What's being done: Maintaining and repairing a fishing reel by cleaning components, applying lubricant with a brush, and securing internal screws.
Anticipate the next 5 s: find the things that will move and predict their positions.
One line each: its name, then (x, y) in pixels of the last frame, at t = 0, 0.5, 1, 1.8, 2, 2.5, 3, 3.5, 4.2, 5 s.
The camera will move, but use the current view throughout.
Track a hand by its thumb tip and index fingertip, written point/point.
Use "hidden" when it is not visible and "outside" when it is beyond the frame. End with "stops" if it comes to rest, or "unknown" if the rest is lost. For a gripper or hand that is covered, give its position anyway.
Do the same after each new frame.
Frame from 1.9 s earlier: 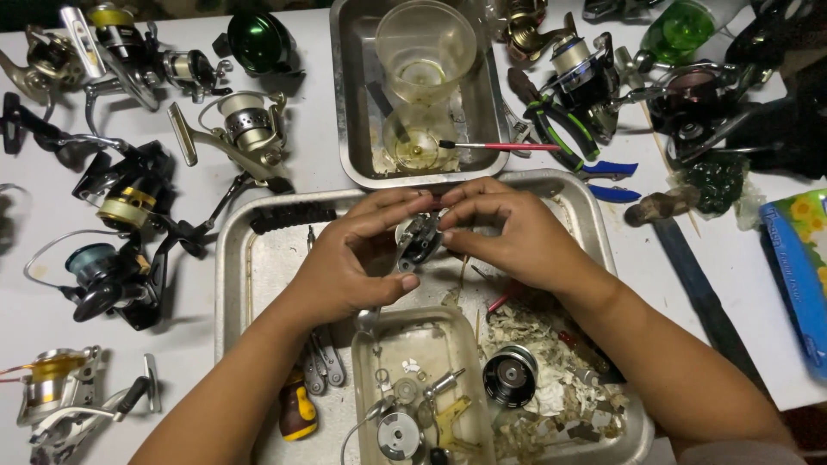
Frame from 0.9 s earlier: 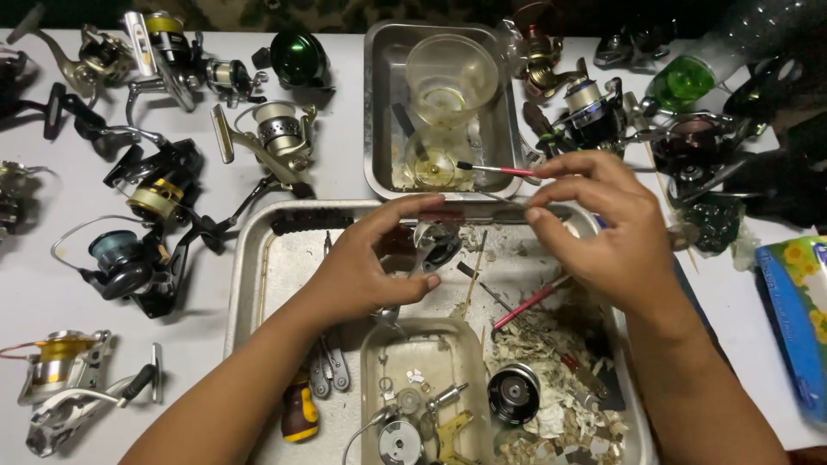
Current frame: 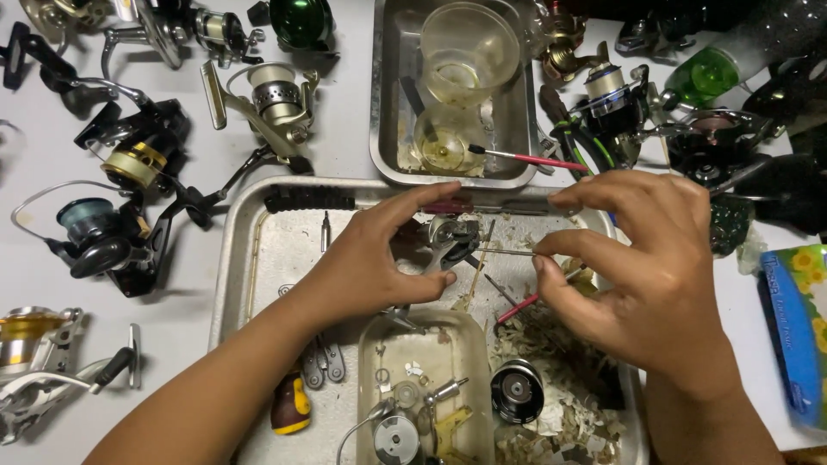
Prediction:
silver fishing reel body: (448, 242) (454, 245) (461, 249) (469, 263) (469, 265) (472, 281) (471, 280) (473, 281) (474, 289) (474, 289)
left hand: (448, 282)/(459, 184) (454, 285)/(464, 187) (461, 293)/(470, 193) (463, 304)/(482, 206) (461, 305)/(484, 208) (460, 322)/(489, 224) (460, 322)/(493, 219) (462, 326)/(494, 219) (459, 338)/(497, 224) (461, 339)/(495, 222)
right hand: (540, 261)/(551, 253) (537, 254)/(546, 252) (526, 260)/(532, 255) (498, 271)/(506, 271) (498, 277)/(506, 276) (507, 290)/(507, 287) (500, 293)/(511, 297) (501, 297)/(515, 305) (503, 317)/(517, 322) (498, 322)/(514, 324)

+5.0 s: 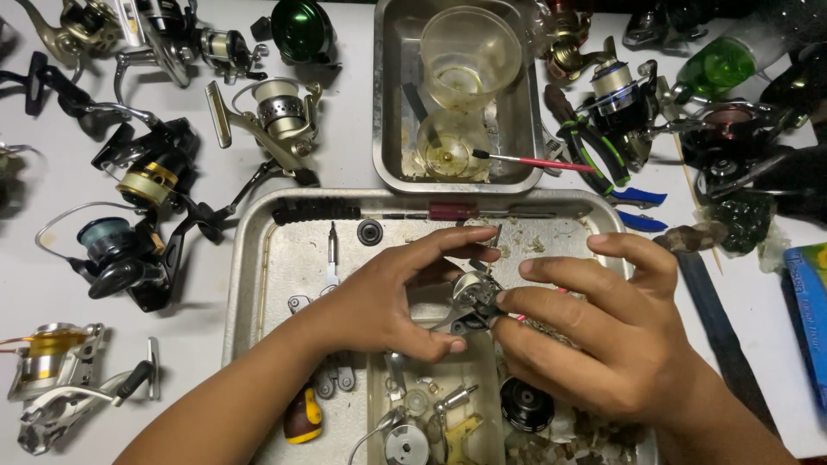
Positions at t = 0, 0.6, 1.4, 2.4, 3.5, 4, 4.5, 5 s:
silver fishing reel body: (474, 300) (473, 295) (462, 265) (459, 258) (371, 181) (386, 184) (350, 209) (420, 281)
left hand: (462, 350)/(494, 231) (464, 342)/(496, 231) (466, 297)/(477, 215) (461, 298)/(470, 190) (379, 214)/(348, 116) (392, 220)/(356, 113) (380, 247)/(267, 162) (423, 331)/(343, 228)
right hand: (497, 335)/(513, 336) (500, 321)/(509, 320) (475, 283)/(482, 249) (503, 283)/(515, 230) (424, 249)/(440, 240) (416, 232)/(422, 170) (403, 292)/(421, 180) (499, 377)/(523, 257)

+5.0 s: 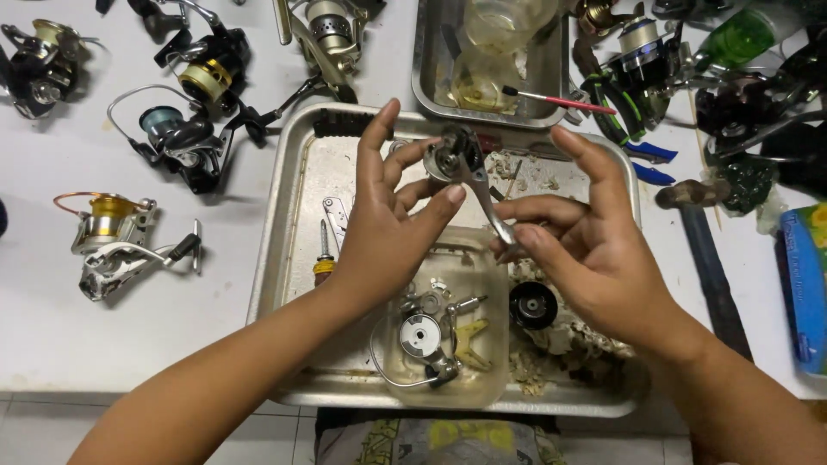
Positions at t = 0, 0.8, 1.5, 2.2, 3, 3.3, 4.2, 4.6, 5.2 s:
silver fishing reel body: (457, 161) (486, 232) (489, 250) (488, 256) (475, 260) stops
thin metal pin: hidden (447, 165) (447, 165) (447, 165) (447, 165) (447, 165) (454, 156) (458, 151) (557, 181)
left hand: (460, 193)/(396, 105) (488, 270)/(468, 197) (495, 290)/(490, 199) (486, 261)/(484, 174) (476, 273)/(503, 187) (414, 161)/(422, 76) (340, 106)/(338, 60) (406, 125)/(419, 110) (550, 173)/(553, 174)
right hand: (522, 238)/(555, 135) (556, 300)/(557, 233) (518, 335)/(524, 273) (506, 343)/(516, 289) (552, 237)/(557, 185) (501, 176)/(500, 159) (446, 175)/(458, 166) (465, 160)/(473, 152) (568, 182)/(575, 180)

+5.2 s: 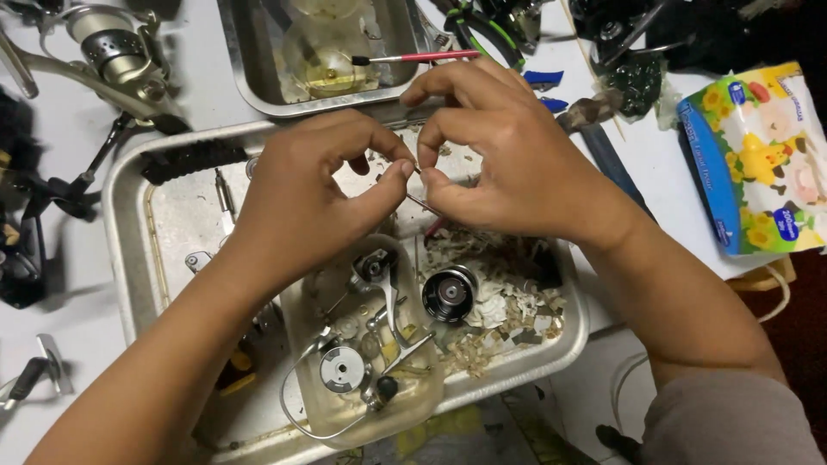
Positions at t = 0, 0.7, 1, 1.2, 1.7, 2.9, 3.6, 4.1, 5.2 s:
thin metal pin: (417, 171) (380, 153) (388, 164) (390, 169) (360, 144) (358, 135) (376, 158) (400, 134) (394, 145)
small scrap of dirty tissue: hidden (518, 235) (533, 207) (507, 191) (450, 152) (380, 143) (378, 166) (403, 156) (393, 167)
left hand: (402, 168)/(404, 168) (360, 145)/(363, 151) (370, 156)/(373, 156) (372, 157)/(374, 161) (345, 135)/(345, 133) (337, 130)/(340, 132) (371, 151)/(371, 152) (360, 149)/(363, 108) (391, 176)/(388, 139)
right hand: (429, 168)/(433, 165) (523, 232)/(518, 227) (542, 207)/(529, 190) (510, 190)/(509, 188) (455, 152)/(433, 132) (386, 138)/(380, 136) (384, 155)/(370, 152) (410, 143)/(400, 140) (395, 165)/(389, 108)

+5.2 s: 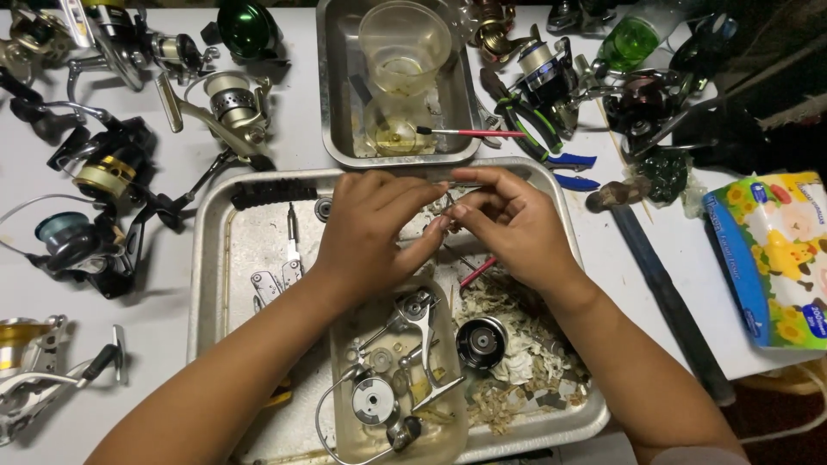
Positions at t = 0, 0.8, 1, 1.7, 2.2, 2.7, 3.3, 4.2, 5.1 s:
thin metal pin: (450, 199) (449, 206) (452, 207) (452, 219) (450, 213) (450, 212) (448, 206) stops
small scrap of dirty tissue: (446, 217) (446, 217) (448, 218) (445, 218) (444, 218) (436, 216) (433, 208) (435, 218) (426, 211)
left hand: (443, 224)/(445, 194) (441, 223)/(447, 204) (443, 228)/(449, 208) (443, 233)/(456, 221) (438, 220)/(442, 211) (432, 216)/(436, 211) (428, 206)/(432, 198) (436, 219)/(439, 212) (430, 218)/(431, 207)
right hand: (448, 216)/(448, 169) (454, 213)/(456, 172) (456, 214)/(461, 167) (459, 224)/(457, 155) (454, 212)/(455, 210) (462, 206)/(462, 210) (460, 209)/(459, 210) (467, 203)/(464, 197) (452, 203)/(459, 209)

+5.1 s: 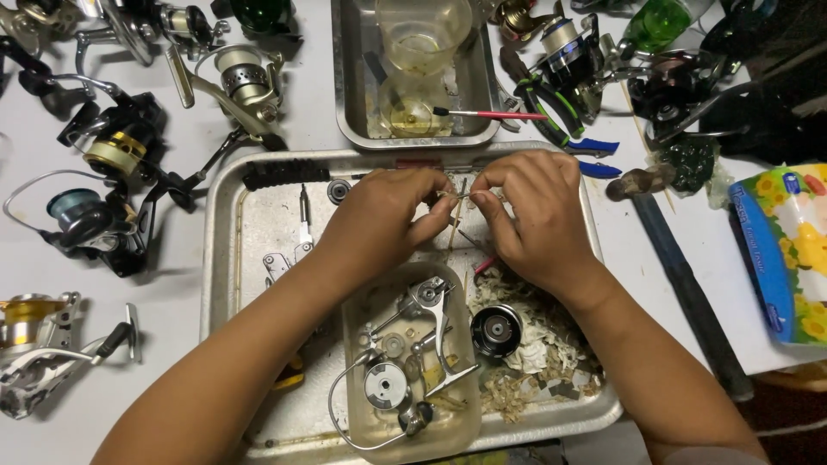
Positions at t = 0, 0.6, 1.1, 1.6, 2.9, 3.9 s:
thin metal pin: (463, 195) (466, 191) (481, 179) (483, 177) (464, 189) (468, 199)
left hand: (449, 204)/(450, 193) (449, 199)/(446, 187) (422, 215)/(411, 212) (426, 204)/(438, 196) (447, 204)/(447, 199) (444, 209)/(427, 215)
right hand: (473, 189)/(480, 195) (478, 188)/(480, 188) (502, 172)/(499, 174) (503, 172)/(500, 172) (487, 182)/(484, 179) (497, 181)/(492, 195)

